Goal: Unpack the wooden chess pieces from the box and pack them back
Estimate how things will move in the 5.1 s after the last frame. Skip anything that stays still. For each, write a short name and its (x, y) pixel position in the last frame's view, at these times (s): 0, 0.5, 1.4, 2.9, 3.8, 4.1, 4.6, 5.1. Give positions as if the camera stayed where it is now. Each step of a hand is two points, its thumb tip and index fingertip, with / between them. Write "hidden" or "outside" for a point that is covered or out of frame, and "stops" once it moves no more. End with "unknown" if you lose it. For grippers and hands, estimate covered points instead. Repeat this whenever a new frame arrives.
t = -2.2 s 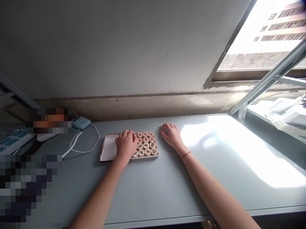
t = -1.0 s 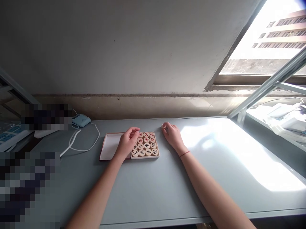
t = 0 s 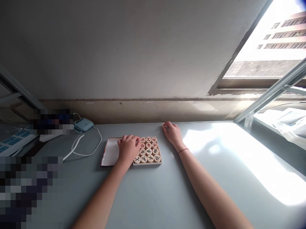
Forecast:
round wooden chess piece: hidden hidden (150, 138) (169, 129) stops
round wooden chess piece: hidden hidden (147, 140) (172, 128) (169, 125) stops
left hand: (138, 140)/(139, 142) (142, 139)/(141, 143) (148, 138)/(146, 138) (148, 141)/(150, 137) (142, 140)/(144, 141) (149, 139)/(146, 143) (148, 139)/(146, 141) (150, 138)/(149, 139)
right hand: (164, 127)/(163, 126) (163, 135)/(163, 129) (152, 143)/(148, 138) (172, 130)/(171, 131) (170, 130)/(169, 127) (158, 139)/(157, 137) (159, 137)/(157, 137) (154, 141)/(152, 137)

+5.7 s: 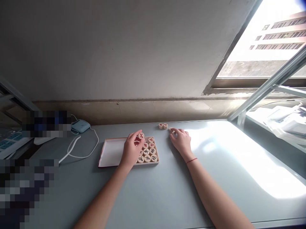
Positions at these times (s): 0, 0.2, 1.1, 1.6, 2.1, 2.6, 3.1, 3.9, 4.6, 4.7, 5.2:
round wooden chess piece: (142, 135) (144, 137) (171, 126) stops
round wooden chess piece: hidden hidden hidden hidden hidden (151, 140) (152, 134) (174, 130) stops
round wooden chess piece: hidden hidden hidden hidden hidden hidden (143, 135) (137, 133) (144, 137) (145, 138) (170, 123)
left hand: (143, 139)/(143, 131) (146, 140)/(145, 133) (145, 141)/(148, 137) (143, 141)/(147, 139) (149, 140)/(148, 144) (148, 139)/(147, 141) (142, 135)/(140, 136) (138, 133)/(137, 131) (144, 137)/(145, 134) (145, 138)/(147, 135) (139, 137)/(139, 135)
right hand: (173, 134)/(171, 130) (171, 132)/(170, 127) (172, 128)/(171, 127) (172, 129)/(172, 124) (153, 135)/(154, 139) (153, 136)/(151, 138) (155, 137)/(152, 134) (175, 132)/(171, 131) (163, 135)/(160, 129) (153, 141)/(151, 134) (170, 127)/(169, 125)

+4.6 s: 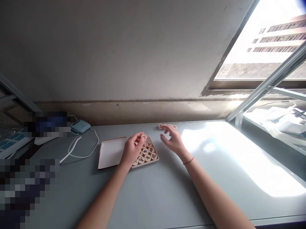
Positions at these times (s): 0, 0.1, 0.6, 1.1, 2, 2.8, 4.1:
round wooden chess piece: (144, 137) (145, 137) (169, 123) (176, 127) stops
round wooden chess piece: hidden hidden hidden hidden (152, 141) (160, 133) hidden
left hand: (144, 137)/(144, 134) (145, 138)/(146, 134) (139, 137)/(139, 134) (128, 142)/(132, 138) (134, 145)/(133, 146) (131, 142)/(134, 144) (140, 138)/(140, 137)
right hand: (163, 134)/(160, 129) (153, 140)/(150, 134) (169, 127)/(168, 125) (176, 129)/(174, 127) (152, 138)/(149, 138) (160, 134)/(159, 134) (152, 138)/(149, 135)

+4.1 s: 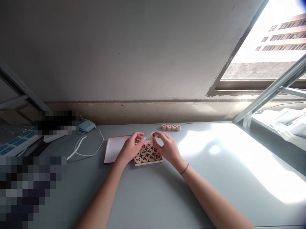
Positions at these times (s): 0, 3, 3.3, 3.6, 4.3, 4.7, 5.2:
round wooden chess piece: (143, 139) (165, 131) stops
round wooden chess piece: hidden hidden (184, 192) (148, 144) (172, 133) (171, 130) (171, 130)
right hand: (156, 139)/(153, 136) (169, 135)/(169, 135) (166, 135)/(165, 132) (149, 151)/(146, 145) (172, 136)/(170, 134) (171, 134)/(170, 130) (155, 142)/(153, 143)

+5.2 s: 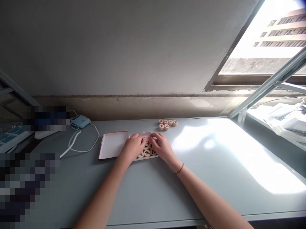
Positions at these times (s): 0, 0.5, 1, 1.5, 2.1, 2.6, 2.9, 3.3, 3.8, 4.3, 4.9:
round wooden chess piece: hidden (150, 134) (173, 130) stops
round wooden chess piece: hidden (145, 134) (141, 131) (150, 138) (174, 128) stops
round wooden chess piece: hidden hidden hidden hidden hidden hidden (154, 138) (152, 134) (178, 126) (177, 129) (177, 129)
round wooden chess piece: hidden hidden hidden hidden hidden hidden hidden (148, 135) (141, 130) (148, 137) (179, 128)
left hand: (145, 139)/(145, 145) (146, 135)/(146, 135) (143, 132)/(140, 129) (150, 141)/(152, 133) (146, 139)/(150, 136) (146, 139)/(149, 138) (149, 139)/(148, 142) (149, 135)/(149, 136) (140, 132)/(139, 129) (149, 140)/(150, 133) (149, 140)/(152, 134)
right hand: (152, 138)/(149, 138) (151, 139)/(149, 134) (173, 129)/(172, 129) (152, 138)/(151, 137) (174, 131)/(173, 129) (169, 129)/(168, 126) (153, 137)/(153, 142) (154, 140)/(152, 136) (175, 126)/(175, 127) (162, 131)/(161, 132) (179, 129)/(178, 126)

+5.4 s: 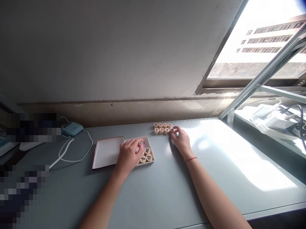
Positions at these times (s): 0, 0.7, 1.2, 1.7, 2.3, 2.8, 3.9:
round wooden chess piece: hidden hidden (151, 137) (157, 137) (157, 137) (156, 139) hidden
left hand: (139, 144)/(142, 141) (129, 149)/(127, 152) (131, 143)/(132, 147) (130, 155)/(130, 155) (129, 154)/(130, 155) (131, 147)/(131, 147) (123, 148)/(127, 141)
right hand: (173, 132)/(172, 129) (150, 142)/(148, 141) (152, 141)/(150, 138) (159, 139)/(158, 139) (157, 138)/(156, 136) (150, 142)/(148, 137) (159, 139)/(157, 136)

